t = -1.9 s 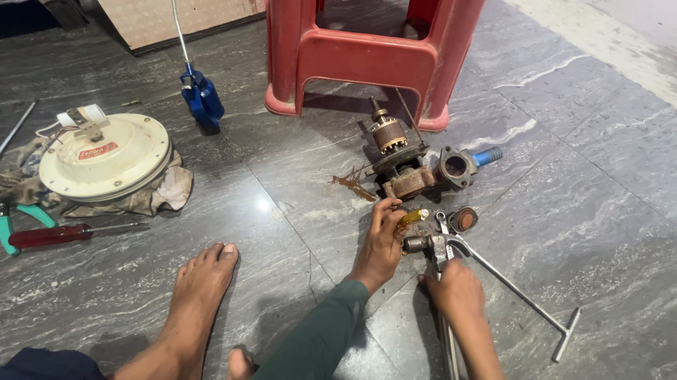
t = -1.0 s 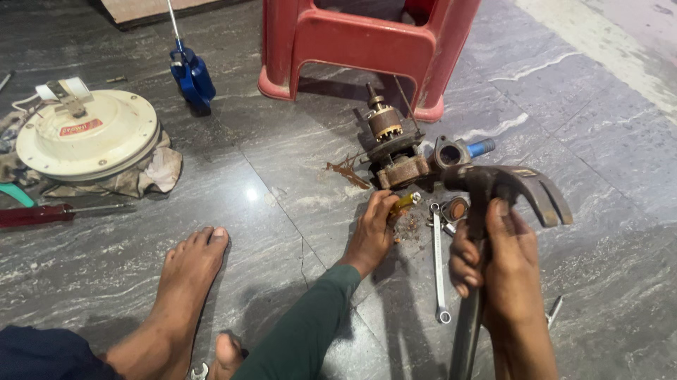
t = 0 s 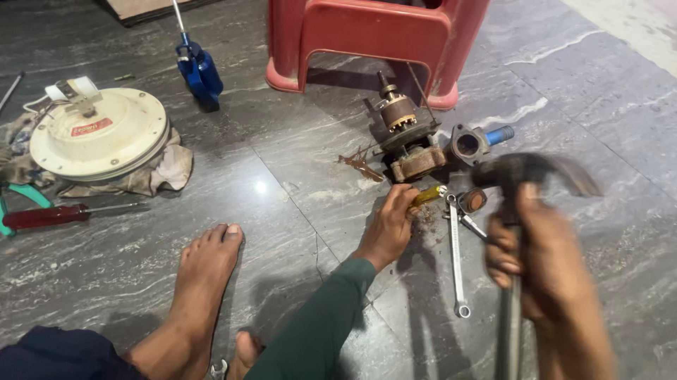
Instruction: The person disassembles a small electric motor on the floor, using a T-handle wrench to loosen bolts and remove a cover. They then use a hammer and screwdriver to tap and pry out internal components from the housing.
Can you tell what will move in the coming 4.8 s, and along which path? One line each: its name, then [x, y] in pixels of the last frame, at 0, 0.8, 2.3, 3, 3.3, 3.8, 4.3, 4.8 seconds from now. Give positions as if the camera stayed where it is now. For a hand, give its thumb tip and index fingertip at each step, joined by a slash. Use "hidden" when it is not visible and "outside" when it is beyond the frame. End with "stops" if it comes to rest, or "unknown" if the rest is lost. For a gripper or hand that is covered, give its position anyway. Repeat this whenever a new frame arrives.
claw hammer with steel handle: [514, 216] [464, 220] [494, 195] [485, 197] [461, 221] [461, 223] [488, 194] [505, 160]
yellow-handled screwdriver: [426, 196] [431, 208] [414, 196] [420, 204] [424, 210] [412, 197] stops
left hand: [404, 215]/[416, 192] [417, 214]/[420, 196] [407, 202]/[411, 191] [405, 210]/[414, 198] [413, 211]/[415, 202] [409, 204]/[413, 193] stops
right hand: [528, 176]/[510, 217] [468, 203]/[463, 227] [477, 170]/[472, 189] [473, 172]/[470, 187] [444, 195]/[449, 212] [448, 202]/[453, 222] [480, 165]/[477, 185] [496, 139]/[490, 166]

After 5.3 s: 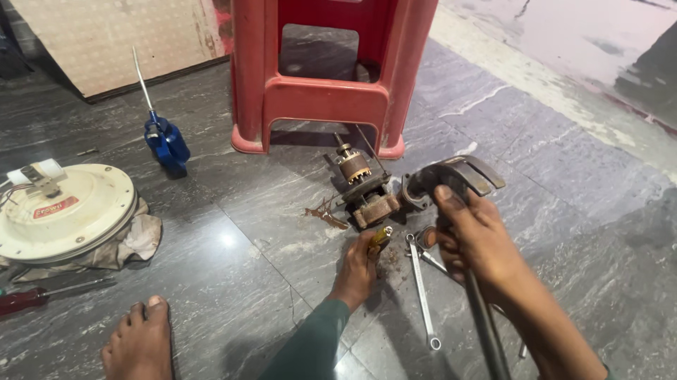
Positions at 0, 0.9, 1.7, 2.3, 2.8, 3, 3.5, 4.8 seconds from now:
claw hammer with steel handle: [455, 216] [416, 247] [415, 281] [415, 300] stops
yellow-handled screwdriver: [380, 237] [373, 237] [330, 231] [365, 234] [378, 234] [379, 233] [417, 226] [398, 234]
small rusty flanged housing: hidden hidden [369, 255] [371, 252] [381, 251] [380, 248] [390, 244] [368, 241]
left hand: [374, 248]/[376, 235] [369, 245]/[372, 232] [343, 232]/[349, 234] [355, 232]/[358, 224] [362, 237]/[365, 229] [365, 236]/[366, 228] [381, 260]/[380, 234] [379, 254]/[362, 227]
right hand: [441, 204]/[444, 225] [413, 217]/[417, 246] [401, 269]/[407, 279] [372, 237]/[375, 225] [398, 237]/[387, 222] [395, 241]/[384, 226] [413, 230]/[426, 221] [389, 237]/[395, 228]

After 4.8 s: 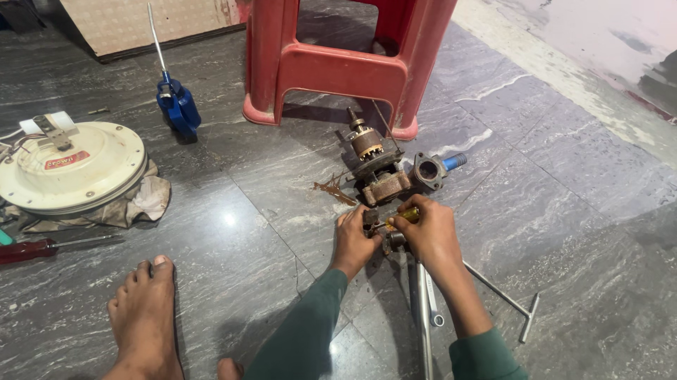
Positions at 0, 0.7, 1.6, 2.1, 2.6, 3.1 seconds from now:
claw hammer with steel handle: [419, 274] [419, 274] [419, 274] [425, 253] [442, 178] [418, 181]
yellow-handled screwdriver: [404, 216] [400, 220] [390, 215] [391, 213] [389, 202] [388, 208]
small rusty flanged housing: [372, 223] [370, 220] [375, 227] [375, 222] [371, 209] [371, 204]
left hand: [383, 237]/[368, 209] [385, 232]/[371, 204] [380, 230]/[382, 220] [378, 231]/[380, 220] [379, 217]/[379, 205] [384, 218]/[386, 205]
right hand: [395, 219]/[402, 211] [389, 208]/[400, 215] [395, 242]/[423, 222] [414, 255]/[428, 247] [413, 180]/[419, 168] [400, 186]/[408, 179]

